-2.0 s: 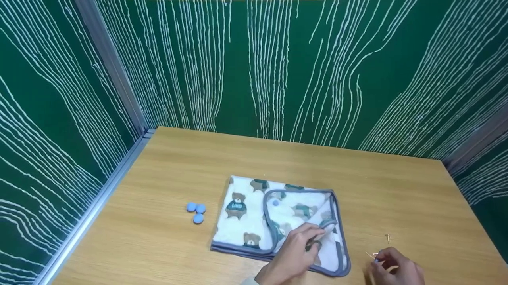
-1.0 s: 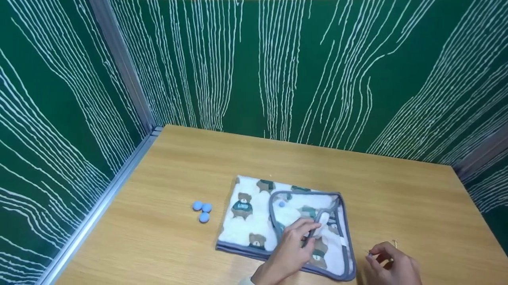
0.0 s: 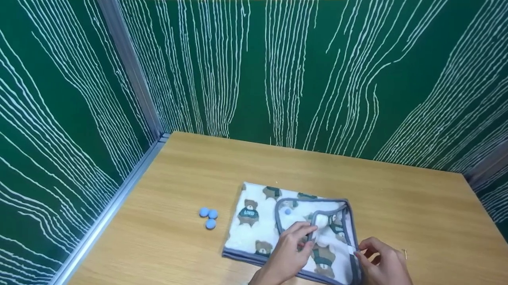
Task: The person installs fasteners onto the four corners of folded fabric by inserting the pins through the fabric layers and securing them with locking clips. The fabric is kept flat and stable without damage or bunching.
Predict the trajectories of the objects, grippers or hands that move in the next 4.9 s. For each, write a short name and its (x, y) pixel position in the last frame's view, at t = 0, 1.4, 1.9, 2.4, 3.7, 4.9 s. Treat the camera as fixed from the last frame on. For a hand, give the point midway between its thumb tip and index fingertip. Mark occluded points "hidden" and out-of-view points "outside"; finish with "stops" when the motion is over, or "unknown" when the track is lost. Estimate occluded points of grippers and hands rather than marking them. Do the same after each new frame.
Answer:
blue-headed pin: (356, 252) (336, 237) (331, 237) hidden hidden hidden
left hand: (326, 232) (322, 232) (324, 233) (328, 236) (299, 248) (241, 228)
right hand: (365, 250) (345, 236) (339, 235) (334, 233) (335, 238) (334, 237)

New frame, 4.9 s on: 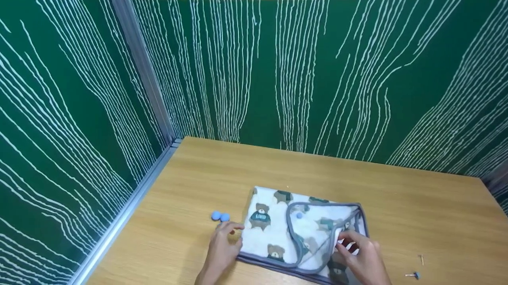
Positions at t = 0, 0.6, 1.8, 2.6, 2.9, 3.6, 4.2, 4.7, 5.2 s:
round blue locking clip: hidden (222, 227) (222, 232) (230, 226) (234, 225) (247, 224) (260, 222) (271, 221) (282, 225)
left hand: (253, 232) (237, 226) (236, 229) (242, 223) (247, 222) (259, 222) (272, 220) (283, 221) (294, 223)

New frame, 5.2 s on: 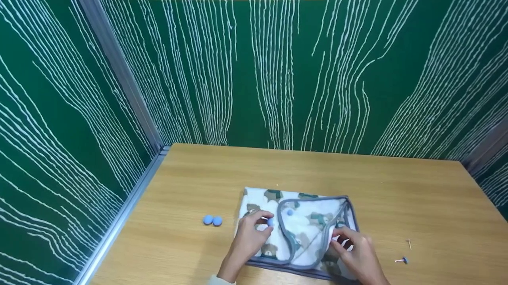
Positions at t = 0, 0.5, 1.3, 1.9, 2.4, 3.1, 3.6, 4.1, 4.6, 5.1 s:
round blue locking clip: (271, 222) (280, 225) (293, 226) (303, 229) (313, 231) (314, 231) (314, 231) (315, 231) (316, 234) hidden
left hand: (284, 220) (293, 223) (307, 224) (316, 226) (325, 228) (327, 228) (328, 229) (328, 229) (331, 232) (337, 234)

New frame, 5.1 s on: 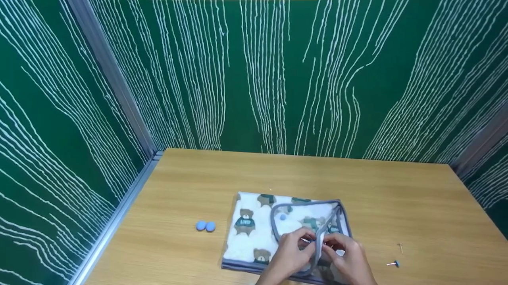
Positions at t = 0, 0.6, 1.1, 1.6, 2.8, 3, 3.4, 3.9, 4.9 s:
blue-headed pin: hidden (314, 232) (292, 218) (286, 221) stops
left hand: (329, 239) (316, 227) (294, 213) (285, 217) (336, 267) (340, 275) (345, 284) stops
right hand: (331, 242) (334, 241) (350, 246) (365, 252) (397, 262) (399, 265) (401, 269) (407, 270) (400, 275)

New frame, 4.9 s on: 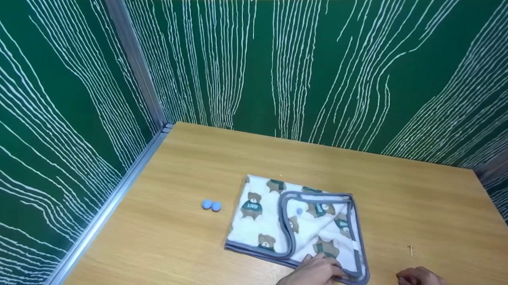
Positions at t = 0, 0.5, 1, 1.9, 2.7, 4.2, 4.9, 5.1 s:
blue-headed pin: hidden hidden (399, 284) (400, 277) (388, 257) (335, 230) (325, 226) (321, 224)
left hand: (354, 280) (350, 273) (350, 264) (337, 235) (322, 222) (315, 221) (319, 224) (321, 224)

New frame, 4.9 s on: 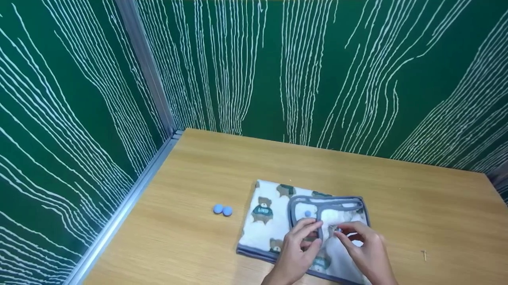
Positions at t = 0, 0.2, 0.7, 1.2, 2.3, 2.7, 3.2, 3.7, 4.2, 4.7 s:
round blue locking clip: (227, 211) (227, 211) (227, 211) (227, 211) hidden hidden hidden hidden (233, 216) (231, 222)
left hand: (331, 228) (333, 228) (335, 235) (326, 244) (258, 208) (249, 210) (245, 212) (243, 213) (243, 216) (244, 222)

